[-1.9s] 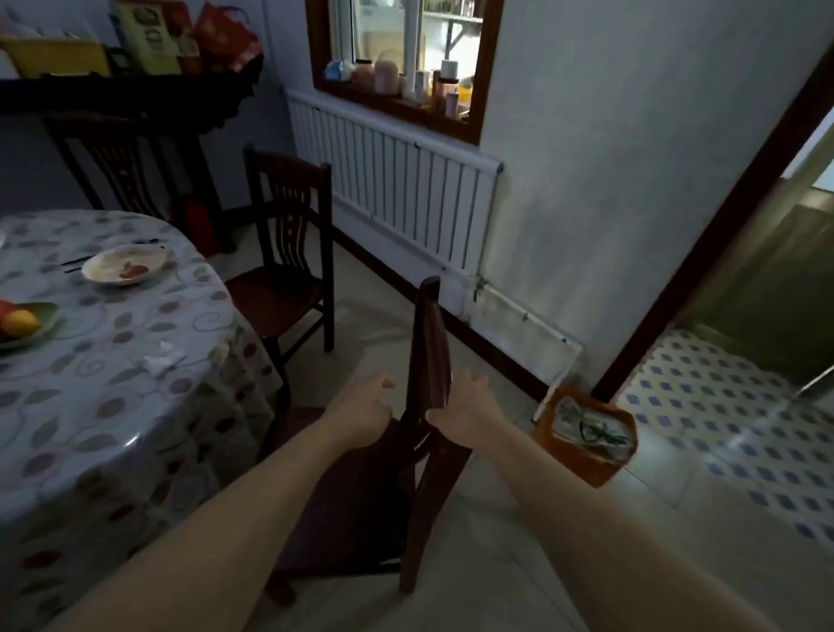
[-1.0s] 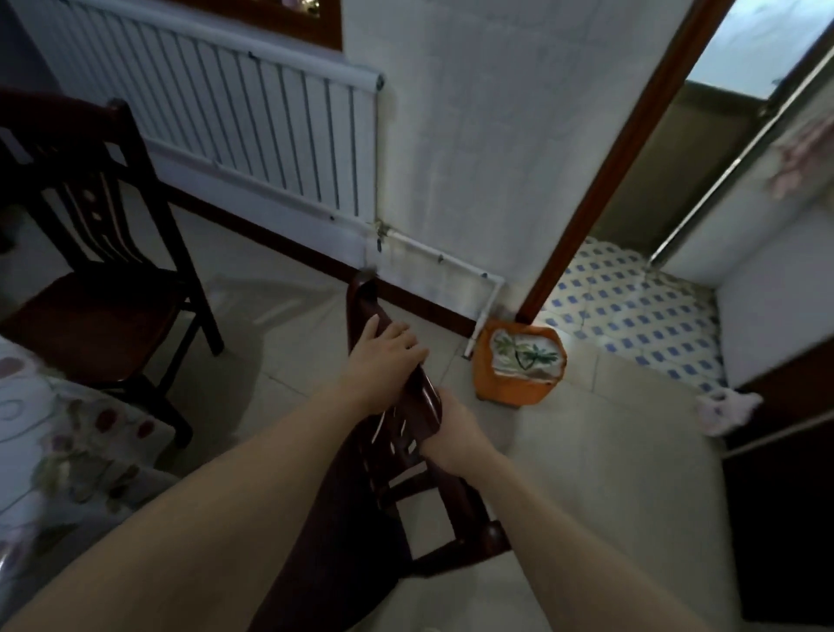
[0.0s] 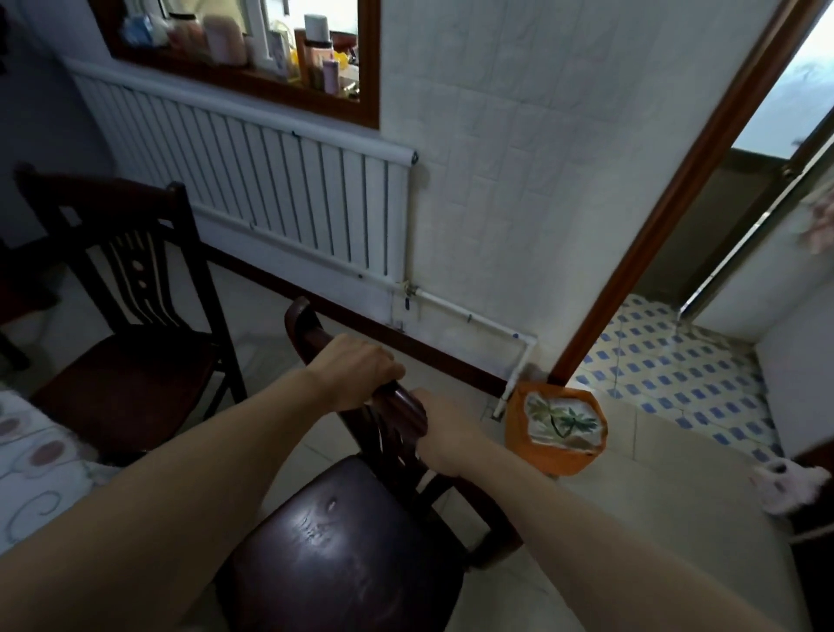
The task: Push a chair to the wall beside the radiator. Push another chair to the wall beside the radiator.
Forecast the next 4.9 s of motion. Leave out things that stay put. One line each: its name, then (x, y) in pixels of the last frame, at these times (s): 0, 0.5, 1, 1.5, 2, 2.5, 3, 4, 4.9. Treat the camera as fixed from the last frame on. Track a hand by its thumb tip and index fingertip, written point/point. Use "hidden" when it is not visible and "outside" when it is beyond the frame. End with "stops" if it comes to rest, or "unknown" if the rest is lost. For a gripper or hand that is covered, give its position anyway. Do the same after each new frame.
dark wooden dining chair: (391, 495) (468, 349) (483, 290) (495, 276) (505, 270) (507, 273) (512, 261) (436, 405) (436, 405)
left hand: (377, 386)/(390, 376) (451, 283)/(458, 279) (474, 235)/(480, 229) (487, 223)/(493, 217) (493, 211)/(495, 211) (495, 207)/(495, 206) (499, 199)/(501, 199) (423, 215)/(429, 197) (159, 250)/(156, 222)
right hand: (407, 441)/(401, 409) (485, 310)/(472, 296) (513, 248)/(496, 243) (527, 235)/(521, 224) (526, 226)/(521, 218) (529, 226)/(526, 219) (538, 217)/(533, 211) (473, 231)/(463, 203) (234, 244)/(214, 208)

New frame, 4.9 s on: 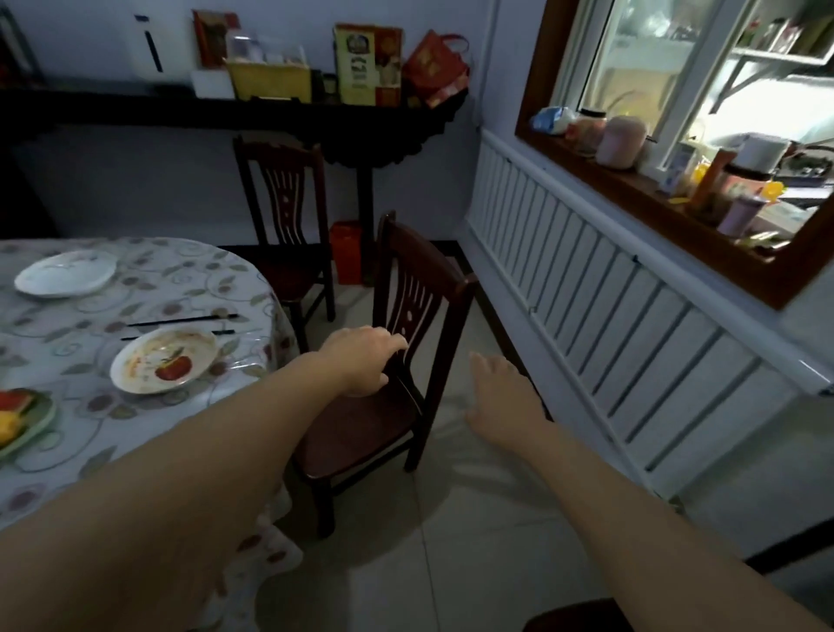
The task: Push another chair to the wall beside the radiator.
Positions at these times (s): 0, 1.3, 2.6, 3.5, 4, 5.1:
dark wooden dining chair: (388, 384) (395, 336) (532, 318) (580, 325) (585, 320) (513, 275)
left hand: (388, 371)/(408, 336) (416, 247)/(427, 246) (570, 241)/(571, 246) (630, 262)/(632, 267) (627, 270)/(638, 265) (410, 236)/(414, 214)
right hand: (460, 407)/(471, 349) (435, 270)/(441, 261) (583, 276)/(587, 267) (647, 297)/(654, 289) (631, 303)/(656, 281) (441, 244)/(450, 231)

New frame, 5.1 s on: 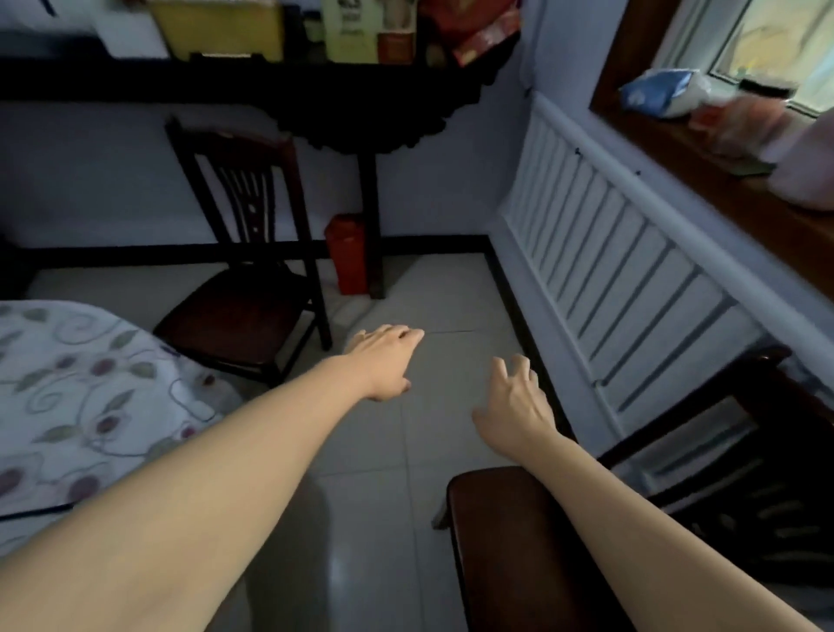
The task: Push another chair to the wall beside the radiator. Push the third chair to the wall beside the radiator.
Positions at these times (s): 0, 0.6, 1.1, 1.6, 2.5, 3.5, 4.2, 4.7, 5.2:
dark wooden dining chair: (250, 276) (250, 276) (250, 276) (250, 276) (259, 256) (266, 248) (383, 233) (471, 256) (516, 279)
left hand: (412, 380)/(423, 323) (222, 338)/(218, 284) (241, 247)/(229, 208) (229, 195)/(221, 168) (219, 139)/(226, 136) (220, 128)/(224, 126) (371, 115)/(379, 122) (492, 137)/(499, 144) (568, 161)/(565, 162)
right hand: (475, 406)/(492, 366) (288, 336)/(298, 304) (272, 250)/(273, 215) (257, 188)/(255, 160) (250, 154)/(246, 138) (249, 151)/(246, 147) (378, 145)/(381, 143) (493, 165)/(495, 162) (568, 189)/(566, 189)

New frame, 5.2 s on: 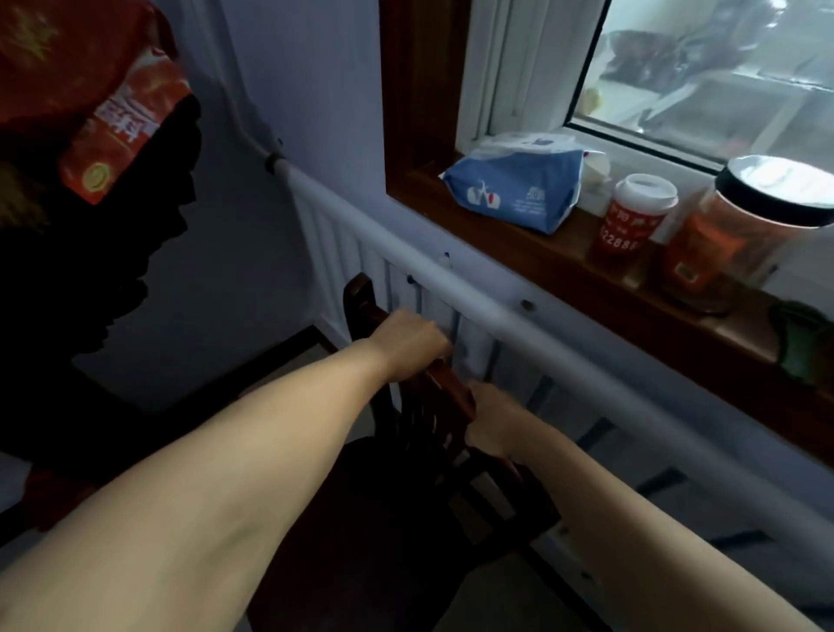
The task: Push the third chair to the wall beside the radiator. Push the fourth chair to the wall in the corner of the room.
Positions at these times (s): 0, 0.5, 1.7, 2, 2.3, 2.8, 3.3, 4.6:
dark wooden dining chair: (410, 476) (414, 459) (410, 462) (410, 462) (410, 462) hidden hidden hidden
left hand: (424, 345)/(424, 356) (438, 319)/(441, 323) (213, 473)/(213, 391) outside outside unknown
right hand: (462, 424)/(450, 405) (469, 382)/(470, 354) (280, 472)/(274, 410) (29, 610)/(1, 525) outside unknown

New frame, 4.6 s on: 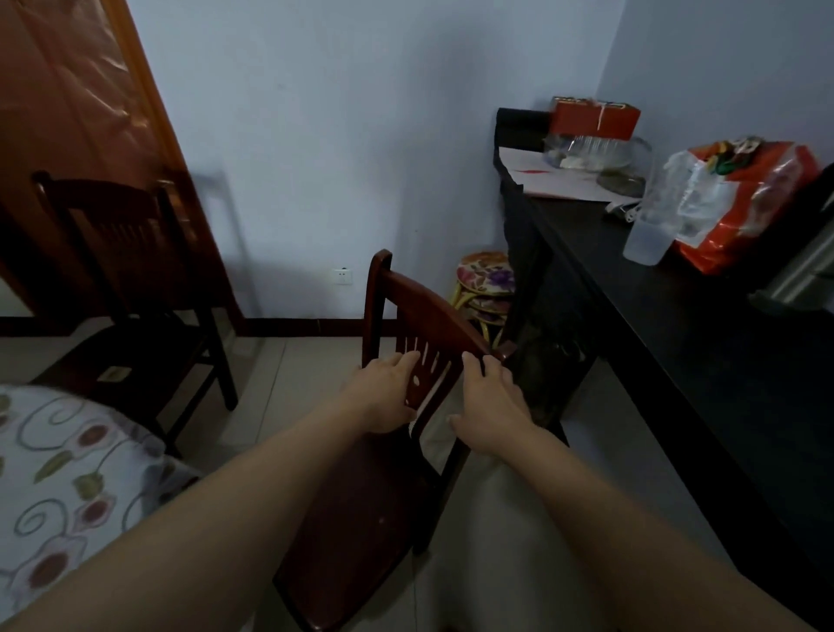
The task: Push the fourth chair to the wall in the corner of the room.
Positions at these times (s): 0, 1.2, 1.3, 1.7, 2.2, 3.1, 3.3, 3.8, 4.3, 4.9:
dark wooden dining chair: (397, 443) (374, 431) (362, 426) (349, 390) (372, 321) (397, 262) stops
left hand: (417, 411)/(418, 345) (391, 305)/(401, 296) (372, 299)/(381, 288) (321, 263)/(327, 254) (346, 210)/(350, 204) (384, 167)/(389, 162) (387, 167)/(391, 164) (393, 166)/(402, 158) (393, 171)/(395, 160) (392, 175)/(395, 165)
right hand: (446, 412)/(464, 347) (414, 321)/(411, 316) (395, 314)/(391, 311) (351, 273)/(344, 274) (380, 218)/(372, 218) (410, 167)/(407, 170) (413, 167)/(407, 167) (417, 168)/(414, 169) (413, 172)/(411, 169) (411, 181)/(413, 172)

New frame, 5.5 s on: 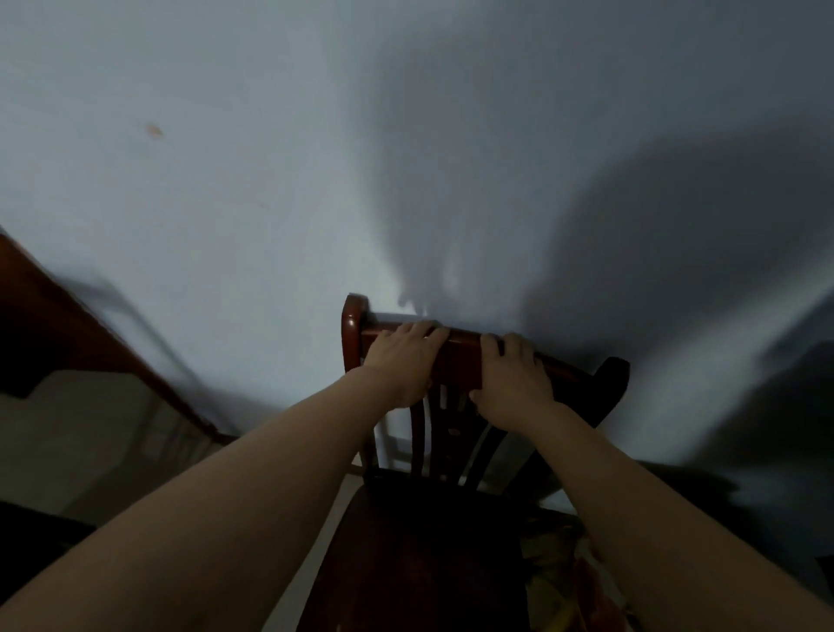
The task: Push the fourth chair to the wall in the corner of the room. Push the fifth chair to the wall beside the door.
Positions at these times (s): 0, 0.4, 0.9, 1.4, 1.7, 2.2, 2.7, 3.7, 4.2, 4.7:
dark wooden chair with seat sticker: (33, 541) (33, 541) (33, 541) (33, 541) (33, 541) outside outside (199, 460) (231, 430) (238, 435)
left hand: (429, 376)/(448, 320) (327, 395)/(331, 329) outside outside outside outside outside (8, 335)/(32, 310) (108, 282)/(126, 256) (118, 280)/(139, 253)
right hand: (467, 392)/(486, 336) (379, 394)/(397, 333) (70, 491)/(101, 398) outside outside outside outside (70, 369)/(53, 345) (159, 302)/(166, 285) (185, 306)/(194, 277)

